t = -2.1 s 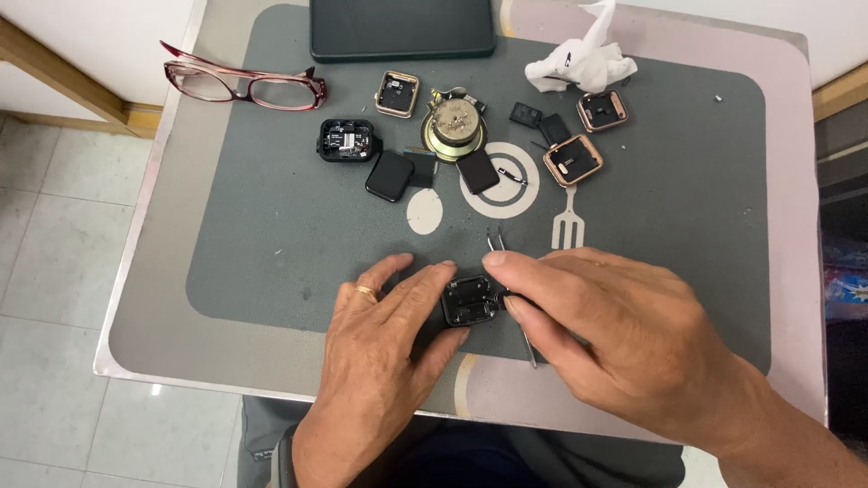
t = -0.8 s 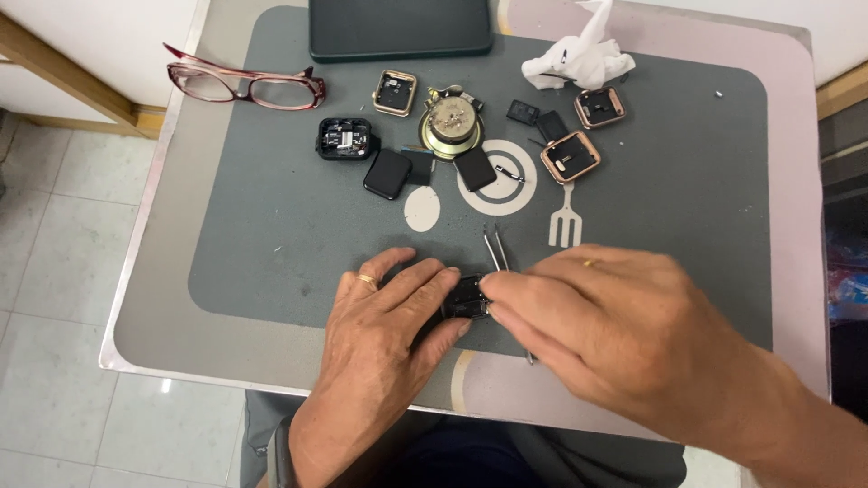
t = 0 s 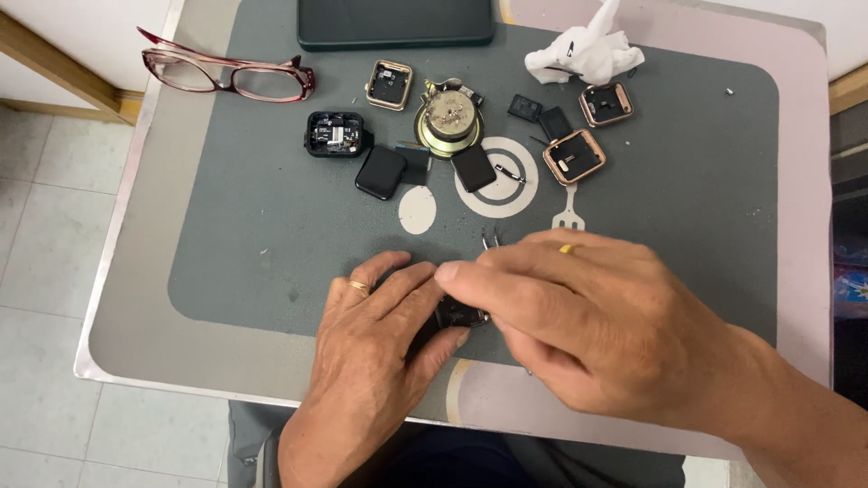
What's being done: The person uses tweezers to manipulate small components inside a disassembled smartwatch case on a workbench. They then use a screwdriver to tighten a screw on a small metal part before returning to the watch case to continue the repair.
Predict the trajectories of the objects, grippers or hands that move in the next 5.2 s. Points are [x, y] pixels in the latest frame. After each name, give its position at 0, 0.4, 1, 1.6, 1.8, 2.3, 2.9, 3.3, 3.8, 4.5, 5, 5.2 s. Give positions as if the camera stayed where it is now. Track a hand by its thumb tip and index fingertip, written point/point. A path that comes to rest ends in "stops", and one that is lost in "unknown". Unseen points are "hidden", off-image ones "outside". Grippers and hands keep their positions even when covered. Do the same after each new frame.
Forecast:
open black smartwatch case: [461, 309] [459, 310] [454, 314] [455, 312] [457, 309] [452, 314] [447, 320] [458, 308] [463, 306] [458, 309] [448, 317] [452, 312]
right hand: [503, 280]/[462, 274] [494, 285]/[465, 264] [484, 276]/[462, 274] [507, 286]/[464, 283] [486, 283]/[468, 271] [499, 279]/[462, 277] [494, 291]/[459, 295] [483, 279]/[470, 273] [517, 279]/[474, 271] [492, 289]/[476, 281] [492, 291]/[467, 302] [480, 281]/[473, 281]

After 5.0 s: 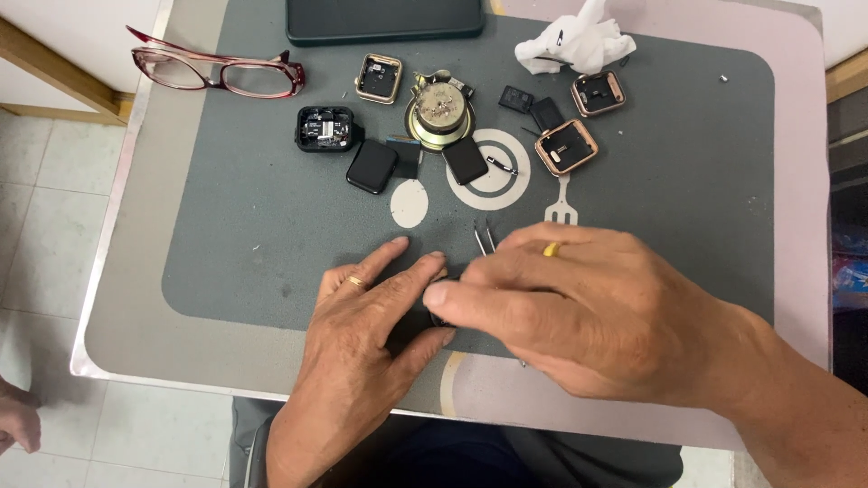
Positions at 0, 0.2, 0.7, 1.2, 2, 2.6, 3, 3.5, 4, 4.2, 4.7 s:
open black smartwatch case: [439, 312] [443, 306] [441, 314] [447, 305] [445, 305] [443, 308] [447, 304] [448, 310] [450, 300] stops
right hand: [476, 282]/[449, 293] [465, 273]/[454, 273] [478, 282]/[450, 287] [469, 267]/[453, 268] [462, 276]/[453, 268] [484, 277]/[455, 279] [469, 293]/[459, 270] [491, 285]/[456, 285] [505, 287]/[476, 293] [477, 283]/[498, 288] [496, 288]/[467, 294]

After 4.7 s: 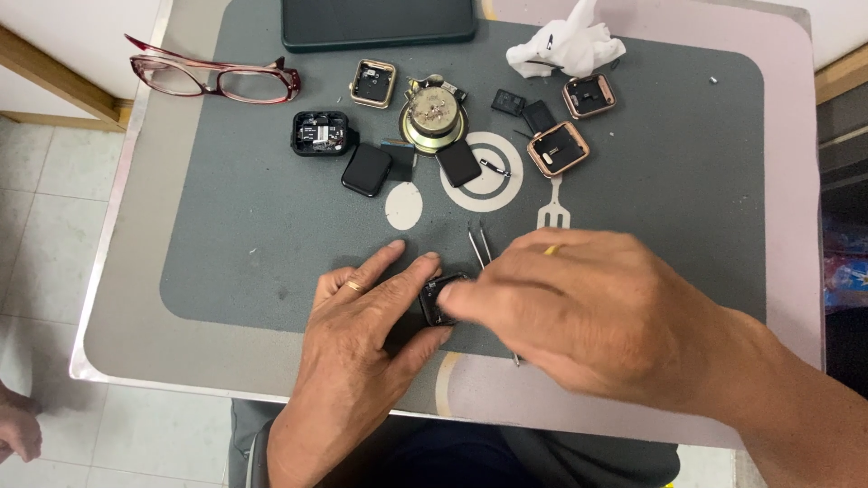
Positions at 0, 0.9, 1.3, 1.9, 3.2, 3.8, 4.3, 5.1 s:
right hand: [485, 287]/[456, 292] [483, 298]/[445, 293] [470, 296]/[447, 264] [469, 299]/[441, 294] [471, 293]/[449, 288] [474, 299]/[438, 300] [458, 300]/[449, 288] [479, 300]/[446, 302]

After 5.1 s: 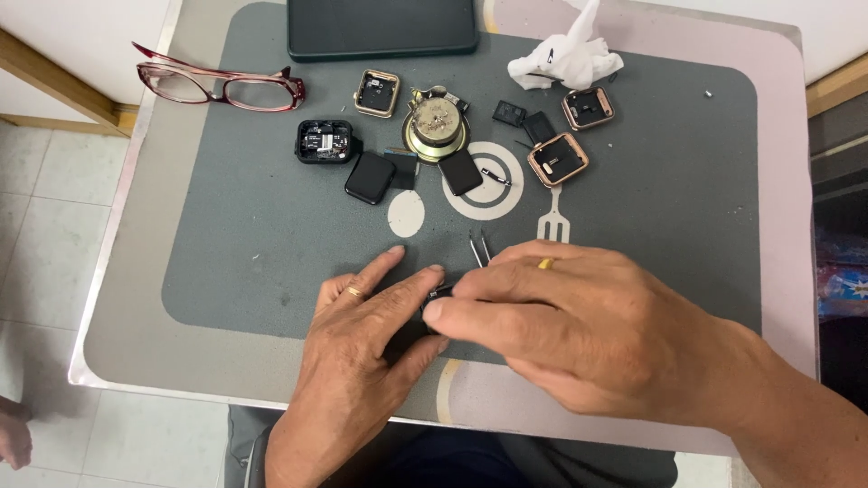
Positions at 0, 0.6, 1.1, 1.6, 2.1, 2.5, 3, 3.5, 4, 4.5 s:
right hand: [480, 306]/[448, 308] [485, 293]/[453, 292] [462, 303]/[457, 296] [466, 321]/[440, 314] [487, 295]/[452, 302] [487, 312]/[445, 315] [468, 330]/[442, 286] [489, 318]/[441, 312] [471, 289]/[456, 283] [474, 302]/[448, 284]

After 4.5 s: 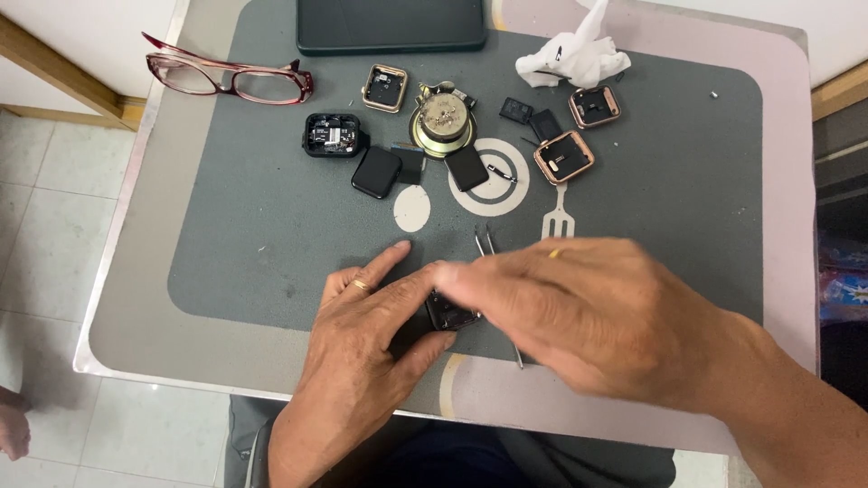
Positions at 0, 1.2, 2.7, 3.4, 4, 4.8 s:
left hand: [448, 333]/[439, 270] [448, 335]/[441, 272] [448, 334]/[444, 272] [450, 335]/[444, 278] [454, 342]/[452, 289] [457, 339]/[449, 286]
right hand: [482, 296]/[458, 276] [467, 292]/[459, 285] [471, 295]/[461, 275] [480, 314]/[494, 318] [483, 301]/[456, 279] [473, 316]/[442, 318]

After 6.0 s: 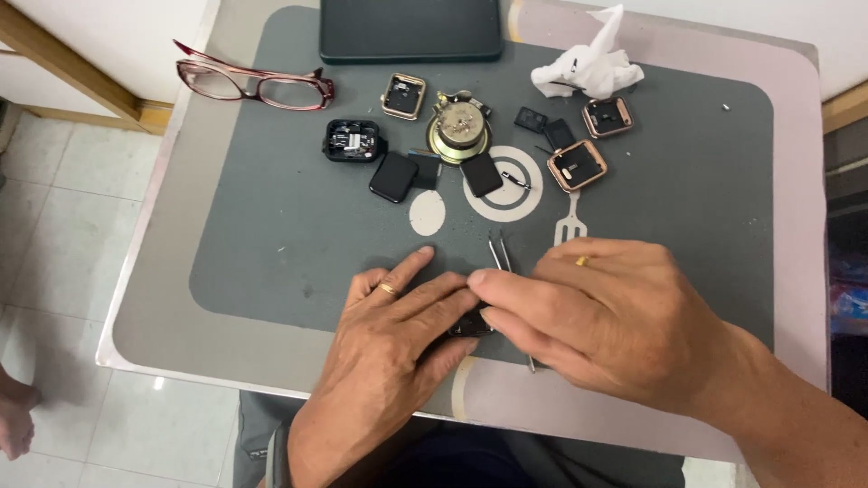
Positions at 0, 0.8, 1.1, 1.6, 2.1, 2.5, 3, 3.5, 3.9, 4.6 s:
open black smartwatch case: [471, 321] [464, 302] [451, 309] [463, 315] [471, 305] [462, 319] [461, 304] [469, 303] [462, 325] hidden
left hand: [474, 338]/[477, 291] [469, 336]/[464, 276] [468, 336]/[462, 287] [465, 343]/[457, 262] [471, 336]/[460, 270] [466, 339]/[461, 272] [471, 338]/[462, 274] [467, 338]/[463, 281] stops
right hand: [487, 299]/[491, 277] [499, 310]/[467, 304] [494, 321]/[468, 315] [491, 301]/[485, 295] [487, 312]/[469, 312] [480, 297]/[473, 294] [488, 325]/[463, 316] [492, 299]/[470, 310] [494, 305]/[473, 302] [495, 314]/[467, 310]

